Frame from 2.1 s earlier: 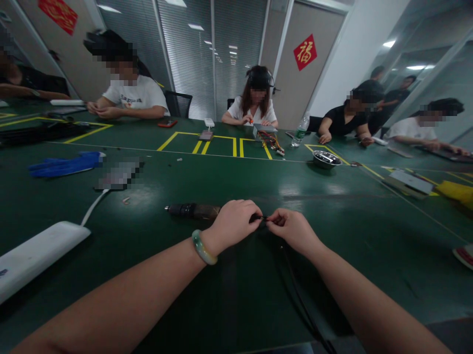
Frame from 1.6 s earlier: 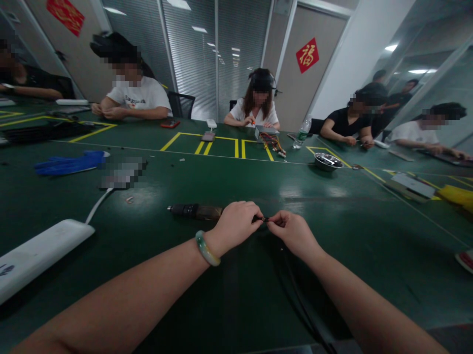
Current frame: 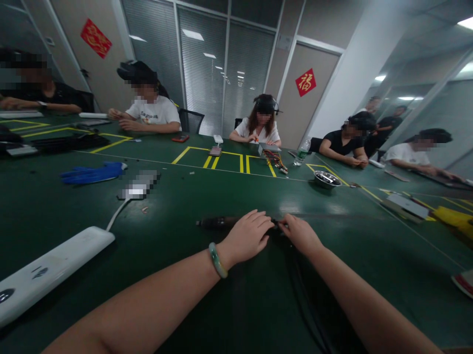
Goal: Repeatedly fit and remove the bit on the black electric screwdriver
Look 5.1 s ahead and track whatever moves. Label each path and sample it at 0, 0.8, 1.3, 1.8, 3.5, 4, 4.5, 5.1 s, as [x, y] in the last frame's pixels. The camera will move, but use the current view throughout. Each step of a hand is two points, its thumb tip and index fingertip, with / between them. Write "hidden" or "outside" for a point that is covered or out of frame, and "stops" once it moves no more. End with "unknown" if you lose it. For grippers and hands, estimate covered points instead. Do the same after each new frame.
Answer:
black electric screwdriver with cord: [236, 223] [344, 224] [342, 221] [342, 221] [233, 224] [235, 221] [228, 227] [230, 234]
left hand: [269, 237]/[277, 226] [271, 250]/[274, 229] unknown
right hand: [283, 224]/[283, 226] [360, 251]/[366, 257] unknown

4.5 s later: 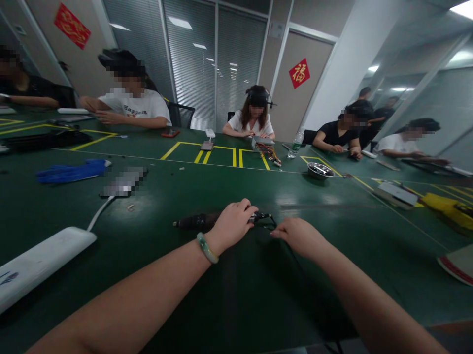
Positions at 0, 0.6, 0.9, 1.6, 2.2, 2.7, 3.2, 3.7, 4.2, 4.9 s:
black electric screwdriver with cord: [217, 220] [219, 228] [219, 228] [219, 228] [217, 228] [258, 220] [345, 225] [342, 224] stops
left hand: [254, 224]/[258, 212] [263, 230]/[263, 224] [261, 232]/[263, 225] [262, 233]/[264, 225] [261, 234]/[263, 224] [263, 233]/[273, 219] [263, 240]/[265, 219] [261, 237]/[264, 220] unknown
right hand: [272, 232]/[277, 240] [272, 217]/[274, 218] [275, 226]/[276, 226] [272, 228]/[272, 229] [271, 228]/[268, 225] [301, 223]/[300, 222] [383, 264]/[389, 270] [274, 219]/[270, 205] [224, 237]/[215, 231] [224, 237]/[216, 232]

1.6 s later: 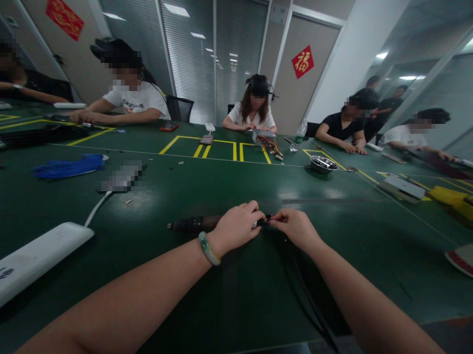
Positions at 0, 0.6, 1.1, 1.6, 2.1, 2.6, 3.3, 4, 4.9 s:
black electric screwdriver with cord: [217, 223] [215, 223] [259, 215] [349, 220] stops
left hand: [262, 228]/[264, 220] [261, 228]/[263, 219] [263, 228]/[273, 213] [263, 235]/[265, 214] [261, 232]/[265, 214] unknown
right hand: [272, 222]/[272, 223] [272, 222]/[269, 219] [302, 217]/[301, 216] [388, 259]/[394, 265] [274, 214]/[270, 199] [223, 232]/[214, 226] stops

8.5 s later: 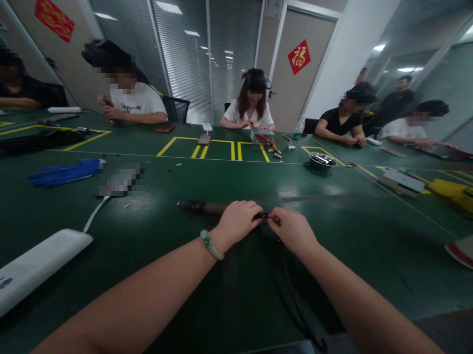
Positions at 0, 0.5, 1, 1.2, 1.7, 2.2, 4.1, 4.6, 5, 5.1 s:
black electric screwdriver with cord: [222, 209] [223, 209] [222, 210] [222, 211] [222, 210] [221, 210] [345, 214] stops

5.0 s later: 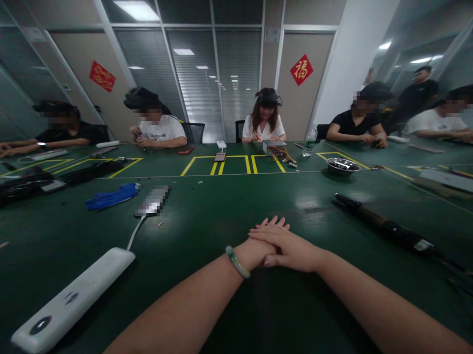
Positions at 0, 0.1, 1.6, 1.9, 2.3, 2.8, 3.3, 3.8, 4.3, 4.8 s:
black electric screwdriver with cord: [380, 222] [380, 222] [249, 220] [253, 220] [249, 220] [252, 223] [254, 222] stops
left hand: [284, 256]/[290, 229] [288, 252]/[292, 227] [281, 216]/[283, 195] [292, 237]/[296, 221] [284, 233]/[288, 224] [288, 233]/[287, 228] [289, 231]/[290, 228] [289, 230]/[288, 227] [289, 232]/[290, 225] [290, 232]/[299, 221]
right hand: [265, 268]/[251, 235] [272, 248]/[261, 223] [265, 205]/[263, 202] [317, 257]/[326, 254] [289, 232]/[293, 238] [298, 230]/[297, 227] [299, 230]/[300, 230] [297, 229]/[297, 230] [296, 229]/[292, 229] [295, 223]/[293, 222]

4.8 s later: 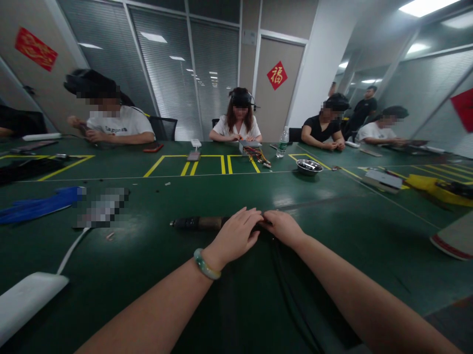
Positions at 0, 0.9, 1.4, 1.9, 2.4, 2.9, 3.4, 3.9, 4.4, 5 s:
black electric screwdriver with cord: [219, 223] [328, 220] [331, 223] [331, 223] [327, 218] [280, 214] [248, 219] [205, 227] [211, 224] [214, 225]
left hand: [257, 233]/[265, 221] [259, 242]/[258, 221] unknown
right hand: [263, 223]/[262, 223] [339, 234]/[347, 224] [221, 244]/[212, 239] [234, 236]/[226, 225] [337, 231]/[345, 229] [298, 225]/[300, 218] unknown

